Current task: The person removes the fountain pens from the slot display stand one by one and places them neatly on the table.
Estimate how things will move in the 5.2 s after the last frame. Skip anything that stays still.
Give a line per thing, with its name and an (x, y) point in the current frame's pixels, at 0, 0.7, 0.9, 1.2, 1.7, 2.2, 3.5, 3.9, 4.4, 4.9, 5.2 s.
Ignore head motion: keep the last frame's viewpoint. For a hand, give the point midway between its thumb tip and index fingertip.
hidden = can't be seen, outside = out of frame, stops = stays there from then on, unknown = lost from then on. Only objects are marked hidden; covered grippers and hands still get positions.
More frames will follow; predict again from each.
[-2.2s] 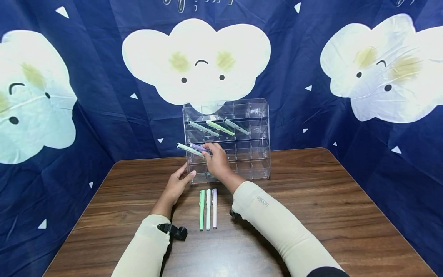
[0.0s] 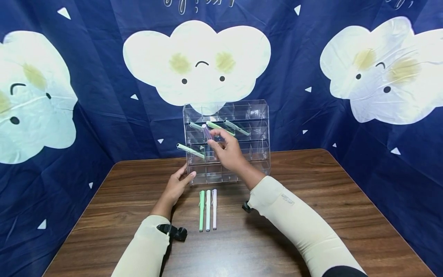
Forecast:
purple fountain pen: (210, 140) (218, 156) (219, 161) (221, 169) (222, 188) (222, 197) (221, 206) stops
right hand: (202, 138) (210, 156) (212, 160) (213, 168) (212, 175) (213, 186) (211, 195) stops

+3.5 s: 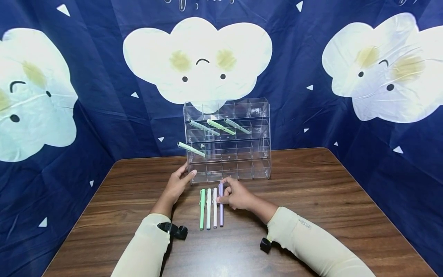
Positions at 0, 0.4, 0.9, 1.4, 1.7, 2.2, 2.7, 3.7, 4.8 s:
right hand: (212, 194) (211, 195) (212, 196) (211, 196) (211, 195) (212, 192) (212, 194) (213, 198) (199, 171)

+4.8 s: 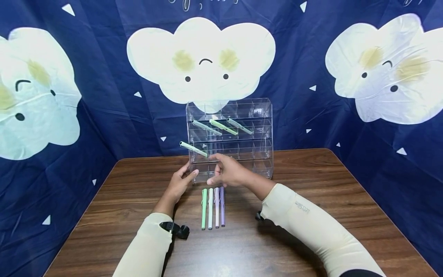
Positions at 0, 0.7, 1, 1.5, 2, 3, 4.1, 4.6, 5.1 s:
cream white fountain pen: (194, 149) (194, 149) (194, 149) (193, 149) (194, 149) (191, 145) (191, 137) (201, 152) (214, 167)
right hand: (201, 171) (195, 152) (192, 150) (188, 147) (185, 149) (182, 146) (178, 137) (192, 156) (205, 170)

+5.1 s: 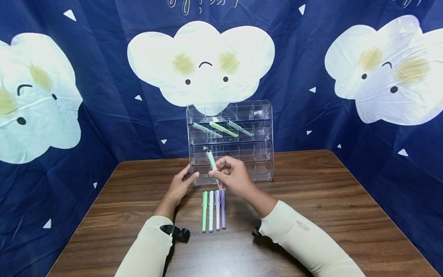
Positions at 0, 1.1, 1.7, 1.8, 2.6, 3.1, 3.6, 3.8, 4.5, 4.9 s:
cream white fountain pen: (215, 169) (229, 197) (230, 203) (231, 204) (232, 207) stops
right hand: (205, 172) (219, 187) (219, 193) (220, 193) (219, 195) (219, 197) (219, 197) (218, 197) (222, 189) (226, 183)

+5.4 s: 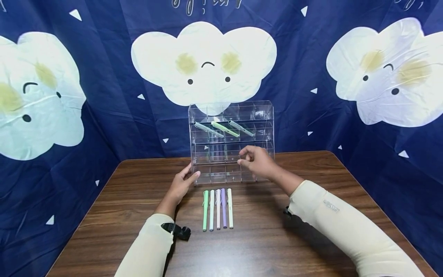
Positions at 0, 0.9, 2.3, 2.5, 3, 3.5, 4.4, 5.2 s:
teal fountain pen: (242, 129) (242, 129) (242, 127) (242, 125) (243, 115) (243, 110) (241, 143) (238, 174)
right hand: (233, 160) (236, 126) (233, 126) (234, 124) (234, 112) (234, 108) (234, 143) (229, 161)

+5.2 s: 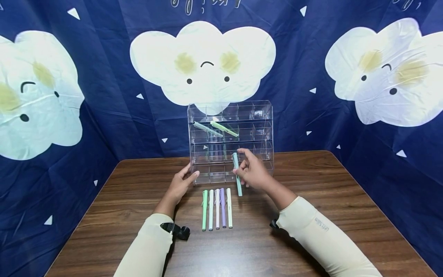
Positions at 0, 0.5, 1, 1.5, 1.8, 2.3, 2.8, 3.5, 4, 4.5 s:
teal fountain pen: (237, 174) (236, 191) (236, 202) (235, 204) stops
right hand: (228, 160) (226, 179) (226, 190) (226, 193) (226, 195) (226, 196) (225, 195) (226, 192) (231, 188) (233, 177)

